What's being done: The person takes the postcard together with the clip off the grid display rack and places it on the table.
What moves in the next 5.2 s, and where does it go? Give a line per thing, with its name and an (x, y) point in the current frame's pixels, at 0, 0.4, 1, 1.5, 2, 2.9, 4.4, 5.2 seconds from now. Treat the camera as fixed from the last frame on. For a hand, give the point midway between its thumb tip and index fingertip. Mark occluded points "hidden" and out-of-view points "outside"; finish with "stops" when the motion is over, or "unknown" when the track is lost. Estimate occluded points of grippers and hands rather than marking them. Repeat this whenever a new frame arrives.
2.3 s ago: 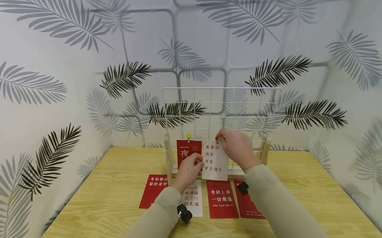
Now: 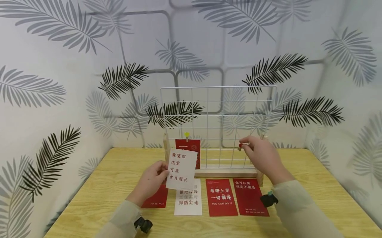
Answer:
white postcard with red Chinese text: (181, 169) (166, 166) (148, 161) (131, 172) (128, 181) (126, 188) (123, 192) (123, 192)
wooden clip with red heart: (241, 147) (251, 151) (269, 160) (283, 167) (289, 176) (294, 190) stops
left hand: (173, 167) (159, 163) (142, 161) (125, 172) (122, 178) (121, 184) (128, 172) (144, 165)
right hand: (238, 143) (248, 146) (265, 155) (276, 162) (281, 171) (288, 181) (277, 165) (259, 160)

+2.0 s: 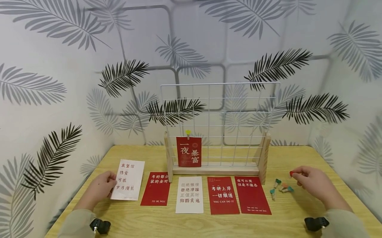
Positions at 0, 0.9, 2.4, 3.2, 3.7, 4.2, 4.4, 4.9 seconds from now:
white postcard with red Chinese text: (128, 180) (126, 187) (123, 190) stops
wooden clip with red heart: (292, 175) (297, 189) stops
left hand: (124, 176) (122, 182) (129, 170) (145, 163) (159, 161) (171, 158) (176, 154) (182, 150)
right hand: (283, 169) (290, 180) (279, 164) (261, 158) (246, 155) (232, 150) (226, 149) (207, 146)

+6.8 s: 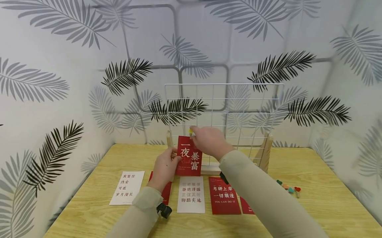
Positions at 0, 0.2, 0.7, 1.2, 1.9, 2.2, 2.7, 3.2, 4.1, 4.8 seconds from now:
red postcard reading 一夜暴富: (189, 156) (189, 156) (189, 157) (188, 158) (184, 159) (181, 159) (175, 156) (164, 154) (147, 150) (146, 153)
wooden clip with yellow heart: (191, 133) (191, 134) (191, 135) (192, 136) (193, 134) (198, 135) (209, 138) (220, 140) (247, 150) (277, 164)
left hand: (182, 151) (182, 151) (182, 152) (181, 153) (177, 154) (173, 154) (168, 153) (158, 151) (142, 147) (142, 148)
right hand: (191, 132) (191, 132) (192, 132) (192, 132) (195, 130) (200, 132) (210, 135) (220, 137) (245, 145) (273, 157)

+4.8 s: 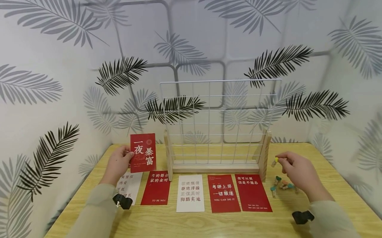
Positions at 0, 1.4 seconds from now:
red postcard reading 一夜暴富: (143, 153) (154, 155)
wooden clip with yellow heart: (275, 161) (291, 178)
left hand: (139, 148) (151, 147)
right hand: (271, 154) (286, 170)

